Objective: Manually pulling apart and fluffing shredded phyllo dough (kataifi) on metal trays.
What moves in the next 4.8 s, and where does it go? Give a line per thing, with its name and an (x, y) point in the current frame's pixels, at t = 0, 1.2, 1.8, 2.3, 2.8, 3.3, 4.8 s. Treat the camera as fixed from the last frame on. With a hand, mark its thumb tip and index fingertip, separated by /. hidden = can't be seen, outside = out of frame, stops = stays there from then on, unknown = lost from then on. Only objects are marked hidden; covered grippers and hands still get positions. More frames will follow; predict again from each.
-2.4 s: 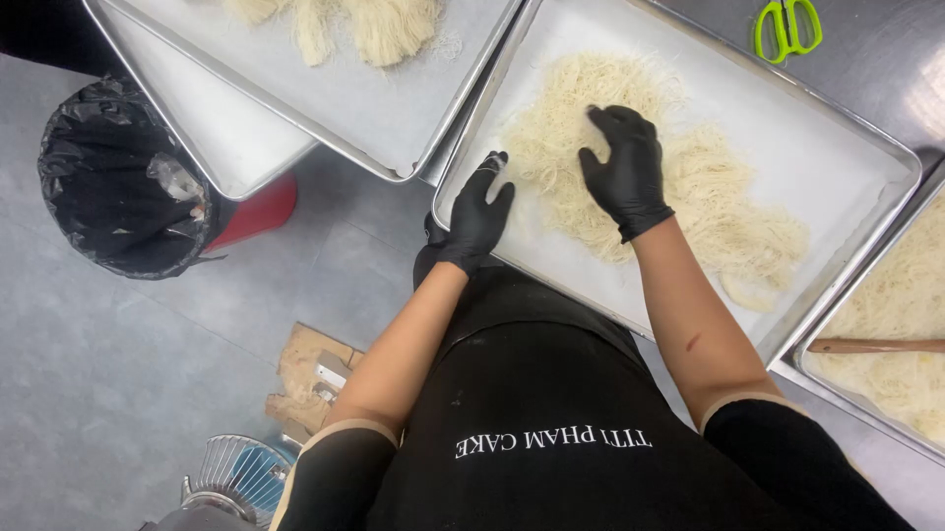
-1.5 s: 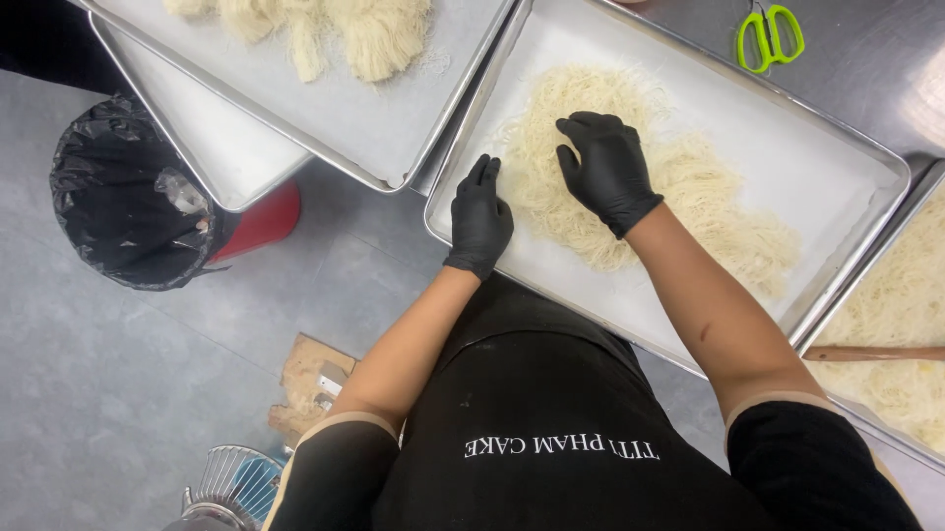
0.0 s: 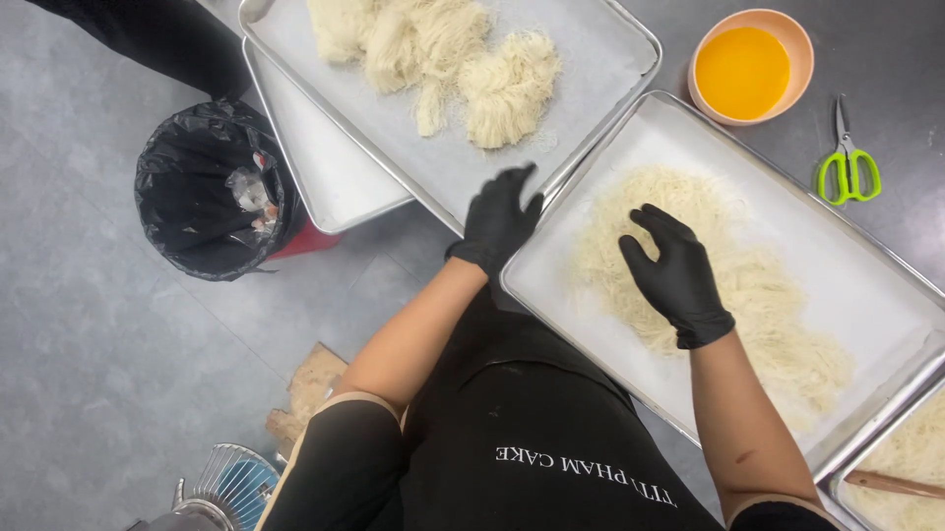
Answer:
ragged clump of kataifi dough: (480, 77) (456, 86) (445, 73) (449, 83) (428, 67) (423, 67) (428, 81)
left hand: (539, 200)/(530, 164) (488, 136)/(494, 145) (431, 128)/(434, 122) (420, 139)/(425, 132) (405, 131)/(405, 110) (483, 127)/(488, 104) (421, 101)/(431, 92)
right hand: (624, 246)/(635, 216) (489, 126)/(511, 114) (551, 79)/(566, 66) (498, 150)/(517, 112) (532, 90)/(535, 58) (495, 119)/(490, 83) (503, 112)/(498, 95)

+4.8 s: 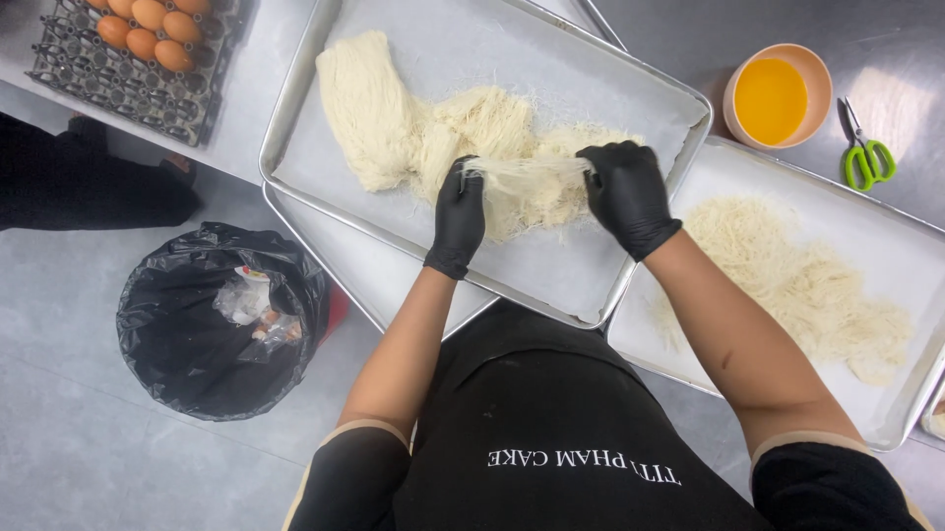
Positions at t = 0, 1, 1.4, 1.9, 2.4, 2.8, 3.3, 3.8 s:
long dense bundle of kataifi dough: (366, 109) (366, 109) (366, 109) (366, 109) (366, 109) (366, 109) (366, 109) (367, 87)
left hand: (477, 172)/(481, 159) (494, 147)/(466, 81) (477, 89)/(468, 81) (465, 171)/(445, 131) (467, 156)/(469, 145) (454, 157)/(455, 143) (465, 178)/(471, 162) (418, 154)/(364, 118)
right hand: (583, 174)/(574, 158) (581, 128)/(564, 112) (587, 147)/(584, 109) (585, 164)/(574, 129) (514, 160)/(525, 131) (563, 144)/(576, 112) (500, 170)/(504, 150) (531, 162)/(547, 121)

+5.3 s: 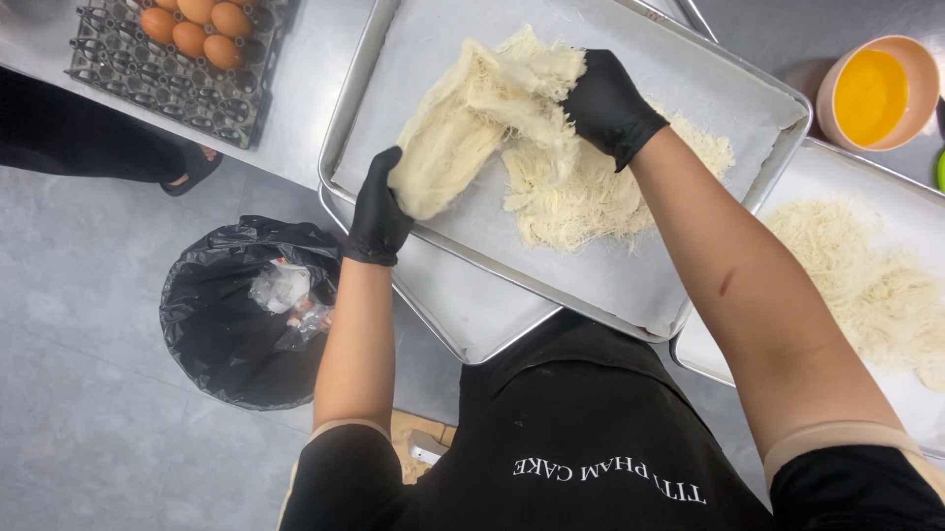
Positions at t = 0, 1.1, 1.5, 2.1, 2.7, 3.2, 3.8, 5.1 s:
long dense bundle of kataifi dough: (465, 121) (502, 88) (510, 86) (511, 82) (516, 89) (493, 106) (500, 106) outside
left hand: (396, 154)/(423, 144) (483, 144)/(444, 71) (476, 132)/(450, 55) (465, 121)/(456, 58) (444, 110)/(436, 61) (332, 94)/(306, 43) (468, 115)/(459, 73) (597, 270)/(603, 230)
right hand: (538, 79)/(527, 74) (615, 15)/(592, 30) (601, 80)/(601, 59) (600, 75)/(597, 56) (603, 84)/(605, 67) (602, 86)/(614, 74) (570, 85)/(588, 60) (660, 277)/(660, 266)

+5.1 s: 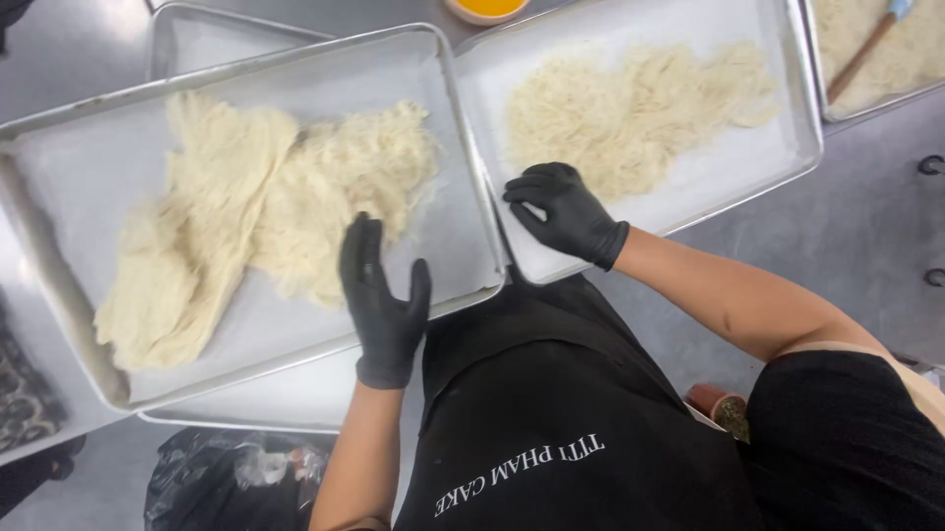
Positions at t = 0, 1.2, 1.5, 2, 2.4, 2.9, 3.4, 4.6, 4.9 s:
small handful of kataifi strands: hidden (657, 152) (696, 128) (714, 134) (681, 145) (673, 151) (660, 155) stops
left hand: (416, 258)/(373, 231) (630, 182)/(640, 127) (623, 179)/(638, 131) (700, 127)/(688, 116) (672, 148)/(659, 139) (651, 162)/(639, 153) (635, 174)/(623, 169) (673, 167)/(659, 153) (682, 165)/(666, 157)
right hand: (517, 210)/(510, 200) (675, 177)/(673, 117) (756, 130)/(762, 86) (760, 130)/(756, 92) (743, 127)/(736, 119) (750, 132)/(740, 114) (742, 129)/(735, 122) (708, 156)/(698, 146) (714, 161)/(708, 148)

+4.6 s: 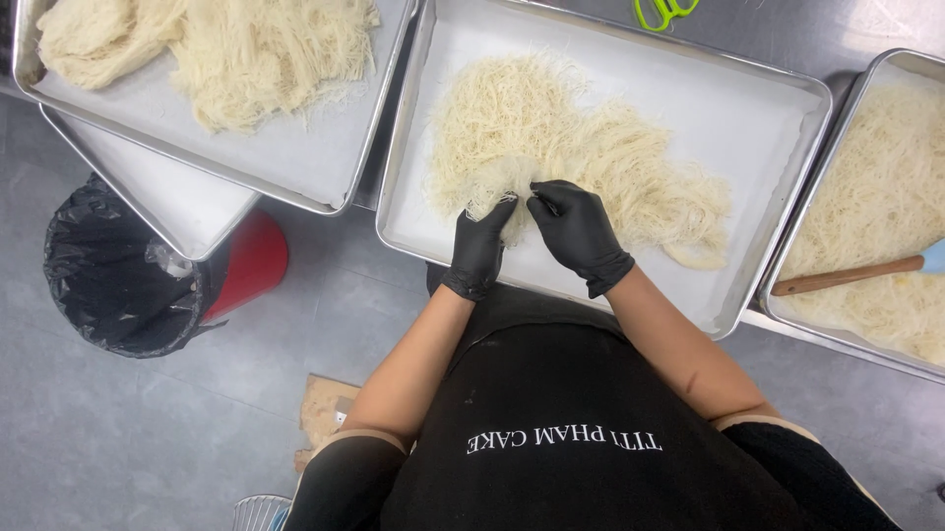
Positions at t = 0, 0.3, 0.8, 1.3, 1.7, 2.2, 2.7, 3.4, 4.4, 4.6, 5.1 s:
small handful of kataifi strands: (499, 186) (494, 187) (494, 186) (482, 186) (479, 188) (470, 191) (469, 187) (485, 184) (472, 186) stops
left hand: (504, 200)/(507, 184) (513, 201)/(513, 191) (510, 202)/(507, 188) (498, 199)/(500, 195) (492, 202)/(494, 191) (476, 209)/(476, 201) (476, 208)/(472, 194) (482, 196)/(485, 187) (483, 198)/(480, 184) (478, 198)/(480, 185) (476, 193)/(477, 181)
right hand: (530, 201)/(531, 189) (526, 206)/(533, 194) (527, 205)/(527, 186) (510, 202)/(519, 184) (509, 194)/(515, 177) (520, 141)/(531, 119) (503, 187)/(512, 173) (522, 188)/(521, 167) (506, 191)/(503, 175) stops

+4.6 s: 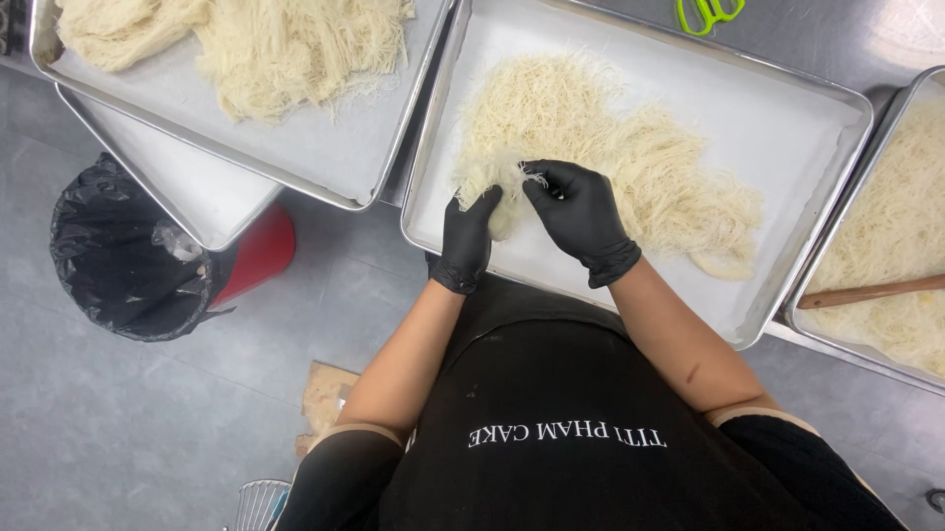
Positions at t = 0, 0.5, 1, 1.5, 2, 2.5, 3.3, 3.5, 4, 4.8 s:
small handful of kataifi strands: (492, 180) (491, 178) (501, 181) (495, 166) (480, 153) (477, 162) stops
left hand: (495, 191)/(496, 177) (493, 186)/(493, 173) (490, 179)/(500, 165) (476, 170)/(477, 162) (487, 172)/(492, 160) (479, 175)/(489, 161) (489, 179)/(493, 172) (496, 185)/(500, 181) (500, 180)/(506, 176) (491, 178)/(495, 163)
right hand: (528, 187)/(525, 169) (527, 187)/(531, 167) (530, 173)/(535, 149) (533, 150)/(541, 133) (521, 146)/(531, 128) (503, 181)/(506, 141) (498, 191)/(508, 173) (513, 183)/(520, 178) (510, 190)/(514, 186) (525, 169)/(526, 170)

